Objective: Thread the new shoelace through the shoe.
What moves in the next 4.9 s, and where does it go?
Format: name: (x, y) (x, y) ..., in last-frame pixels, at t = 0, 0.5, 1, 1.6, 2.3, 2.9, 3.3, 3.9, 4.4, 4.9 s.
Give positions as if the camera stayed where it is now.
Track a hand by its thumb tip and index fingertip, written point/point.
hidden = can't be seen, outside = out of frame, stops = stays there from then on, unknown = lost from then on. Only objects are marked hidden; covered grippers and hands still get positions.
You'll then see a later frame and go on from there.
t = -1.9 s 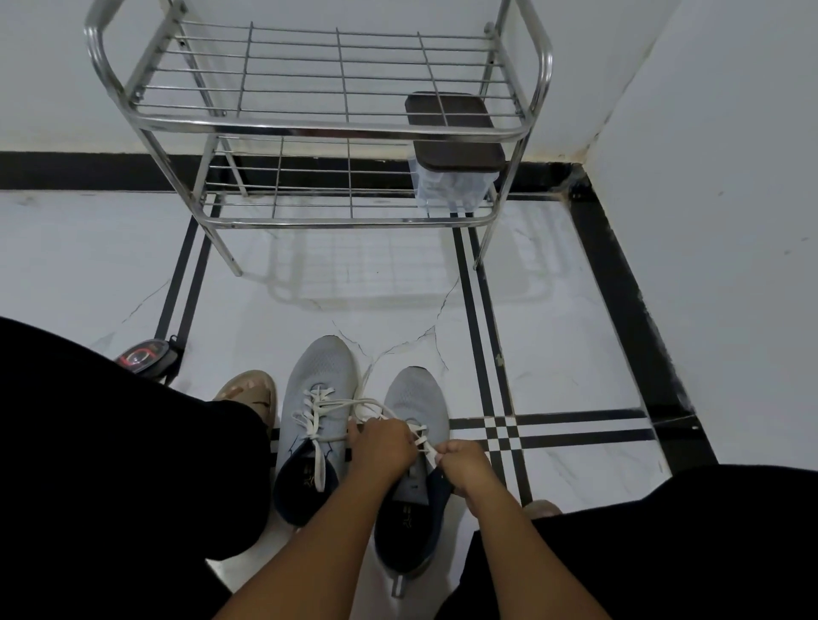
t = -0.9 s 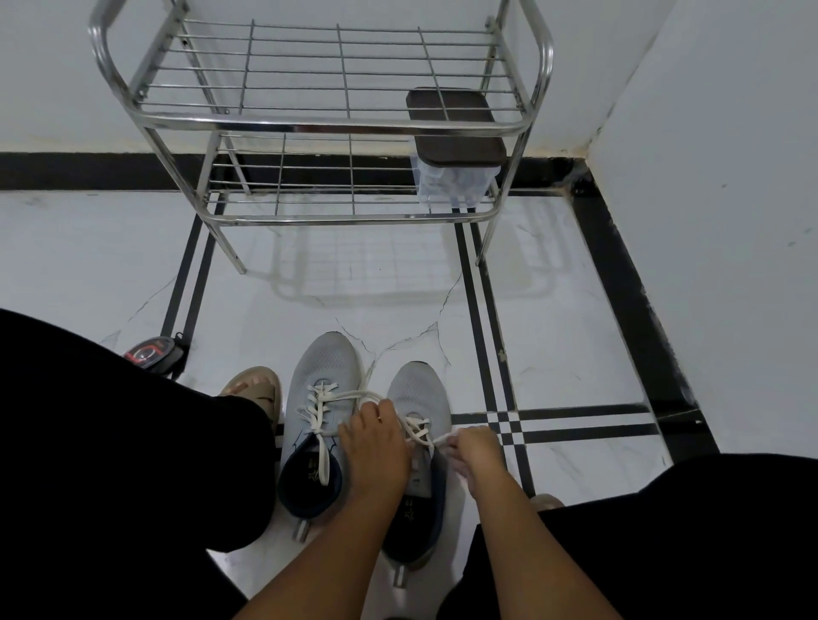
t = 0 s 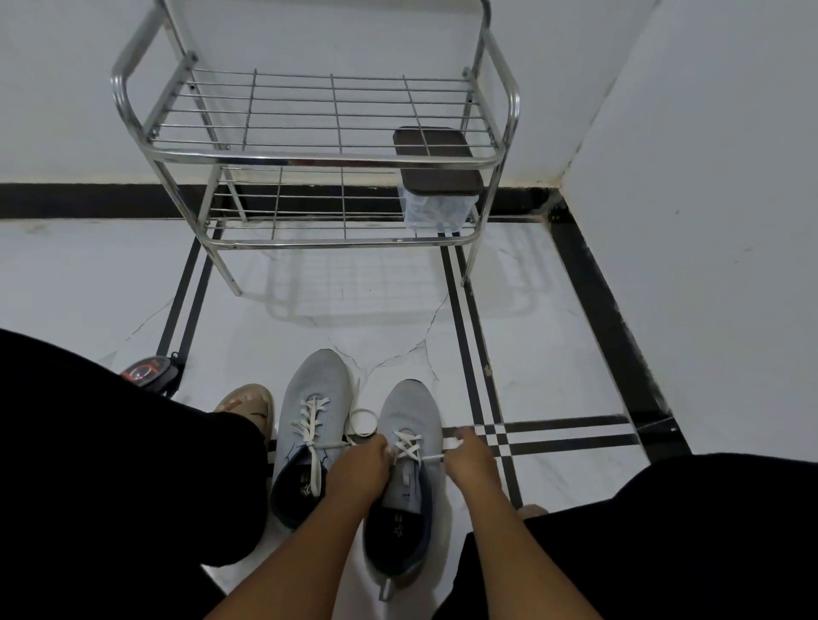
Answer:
white shoelace: (409, 447) (409, 447) (402, 447) (398, 447) (406, 450) (406, 445) (405, 446) (404, 441) (403, 443) (400, 432)
left hand: (392, 444)/(383, 450) (382, 433)/(364, 431) (375, 470)/(377, 473) (376, 471)/(379, 473) (318, 407)/(330, 405) (355, 440)/(350, 445) (356, 440)/(360, 449) (379, 444)/(386, 427) (394, 420)/(396, 423) (392, 322)/(423, 352)
right hand: (458, 457)/(455, 441) (450, 423)/(452, 430) (415, 456)/(412, 460) (404, 467)/(400, 463) (435, 506)/(436, 494) (428, 474)/(433, 471) (430, 474)/(435, 471) (429, 473)/(432, 472) (422, 474)/(433, 472) (401, 389)/(392, 380)

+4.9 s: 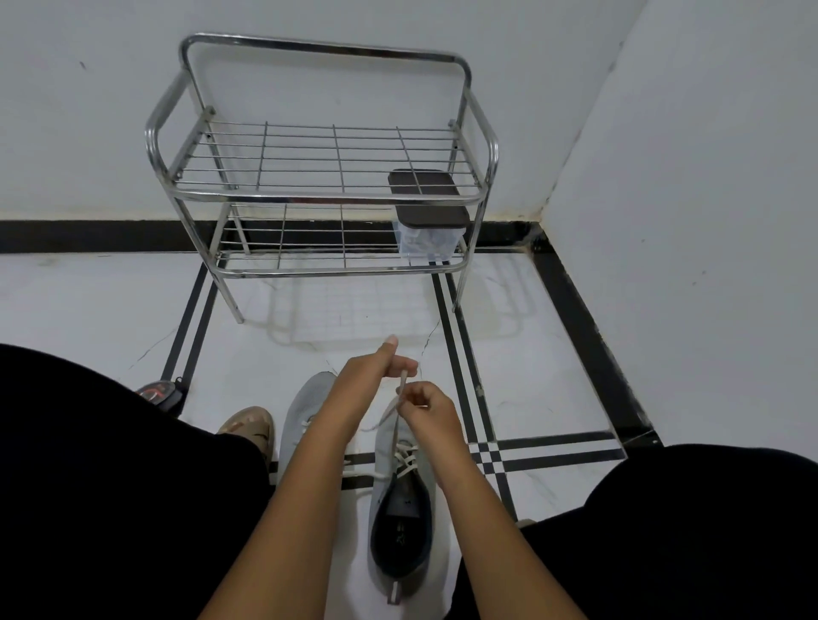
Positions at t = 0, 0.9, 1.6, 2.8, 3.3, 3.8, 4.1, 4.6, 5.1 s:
white shoelace: (400, 441) (403, 448) (406, 458) stops
left hand: (392, 338)/(420, 366) (383, 404)/(385, 412) (401, 457)/(393, 470) (397, 472)/(392, 477) (406, 484)/(384, 457) (384, 484)/(374, 458) (390, 484)/(383, 454) (391, 469)/(386, 476) (395, 453)/(375, 457)
right hand: (400, 402)/(392, 393) (432, 429)/(432, 421) (411, 479)/(415, 491) (433, 495)/(419, 495) (434, 482)/(426, 484) (445, 451)/(438, 457) (474, 477)/(485, 482) (434, 467)/(429, 468) (453, 438)/(457, 434)

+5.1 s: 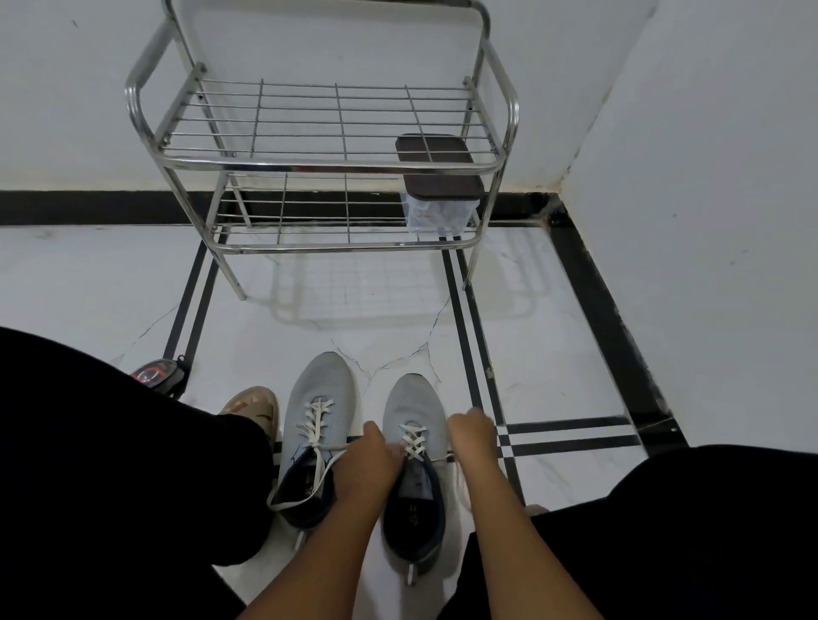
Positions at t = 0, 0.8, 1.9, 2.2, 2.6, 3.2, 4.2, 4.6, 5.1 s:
left hand: (400, 438)/(380, 441) (382, 475)/(386, 473) (381, 469)/(384, 476) (254, 382)/(250, 381) (383, 470)/(382, 476) (390, 443)/(378, 459) (367, 371)/(367, 384) (389, 399)/(395, 388) (408, 436)/(405, 450)
right hand: (461, 424)/(465, 419) (407, 476)/(410, 462) (437, 487)/(440, 477) (440, 479)/(445, 477) (441, 481)/(445, 476) (434, 480)/(441, 475) (433, 414)/(428, 413) (432, 431)/(430, 426) (426, 468)/(430, 463)

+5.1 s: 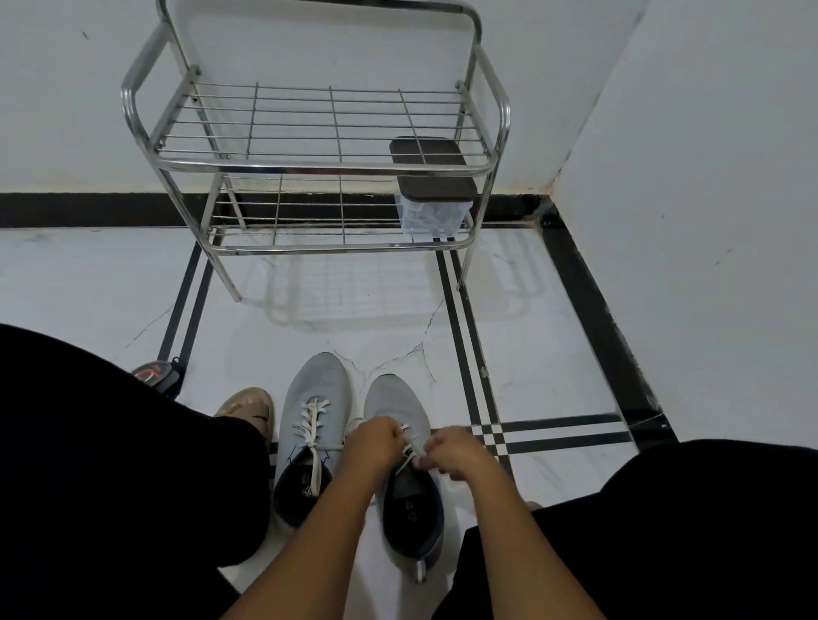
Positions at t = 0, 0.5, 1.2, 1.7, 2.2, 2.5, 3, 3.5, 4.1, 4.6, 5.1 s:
left hand: (404, 434)/(401, 448) (401, 457)/(400, 472) (408, 453)/(402, 464) (414, 456)/(409, 467) (403, 468)/(373, 443) (397, 470)/(368, 449) (374, 468)/(371, 473) (371, 465)/(366, 468) (376, 469)/(379, 474) (380, 443)/(370, 452) (417, 353)/(406, 380)
right hand: (422, 465)/(426, 461) (434, 469)/(419, 462) (433, 468)/(421, 463) (431, 467)/(423, 463) (447, 464)/(435, 460) (574, 405)/(578, 403) (457, 474)/(457, 472) (431, 467)/(433, 471) (431, 473)/(426, 478) (441, 433)/(444, 428) (452, 336)/(441, 325)

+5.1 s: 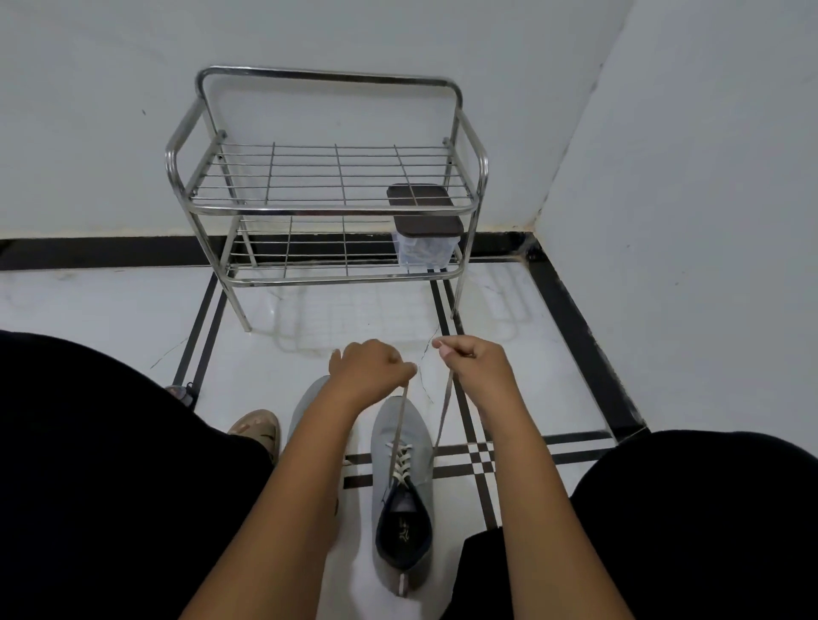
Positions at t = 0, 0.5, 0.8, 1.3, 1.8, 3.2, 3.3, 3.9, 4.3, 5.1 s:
white shoelace: (404, 454) (406, 453) (406, 456) (405, 459) (403, 458) (403, 444) (398, 446) (398, 461) (399, 462) (400, 472)
left hand: (412, 363)/(402, 386) (427, 353)/(415, 351) (431, 354)/(421, 354) (435, 352)/(425, 355) (436, 355)/(435, 356) (374, 369)/(422, 411) (367, 369)/(413, 408) (269, 413)/(269, 418) (377, 475)/(381, 467) (374, 478)/(369, 492)
right hand: (442, 347)/(432, 338) (431, 341)/(432, 337) (435, 341)/(430, 336) (436, 340)/(432, 334) (433, 337)/(430, 336) (418, 370)/(410, 387) (413, 392)/(415, 407) (482, 436)/(480, 442) (414, 488)/(420, 478) (435, 478)/(441, 485)

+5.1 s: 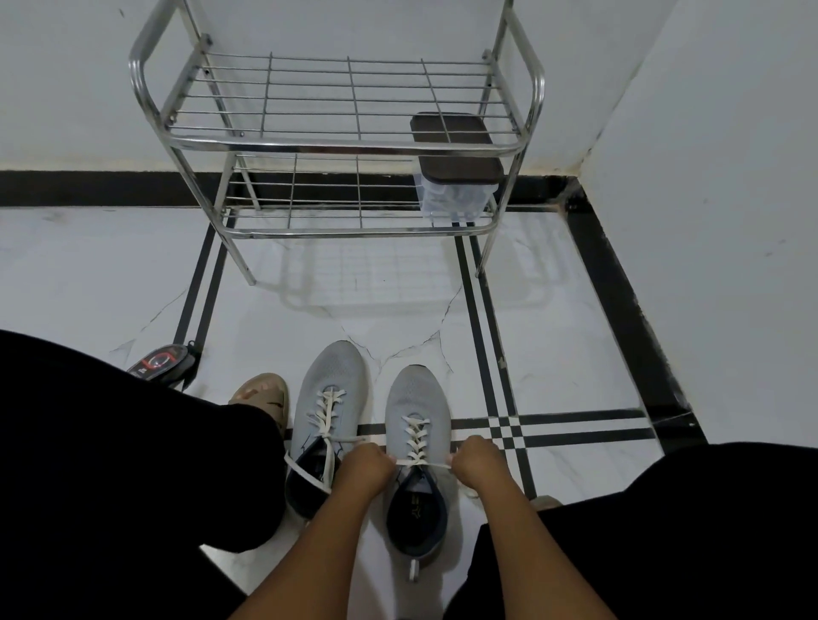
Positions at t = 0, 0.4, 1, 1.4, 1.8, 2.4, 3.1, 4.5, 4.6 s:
white shoelace: (417, 449) (417, 440) (421, 442) (419, 443) (420, 432) (419, 433) (416, 441) (415, 449) (416, 449)
left hand: (388, 455)/(383, 467) (386, 430)/(396, 432) (380, 432)/(383, 432) (401, 426)/(408, 431) (413, 435)/(422, 426) (418, 432)/(423, 438) (416, 442)/(409, 437) (383, 446)/(388, 446) (378, 447)/(383, 449)
right hand: (454, 458)/(460, 464) (446, 404)/(422, 430) (470, 423)/(459, 438) (448, 422)/(438, 432) (428, 436)/(418, 416) (419, 429)/(412, 422) (413, 439)/(407, 439) (450, 460)/(455, 459) (450, 461)/(458, 460)

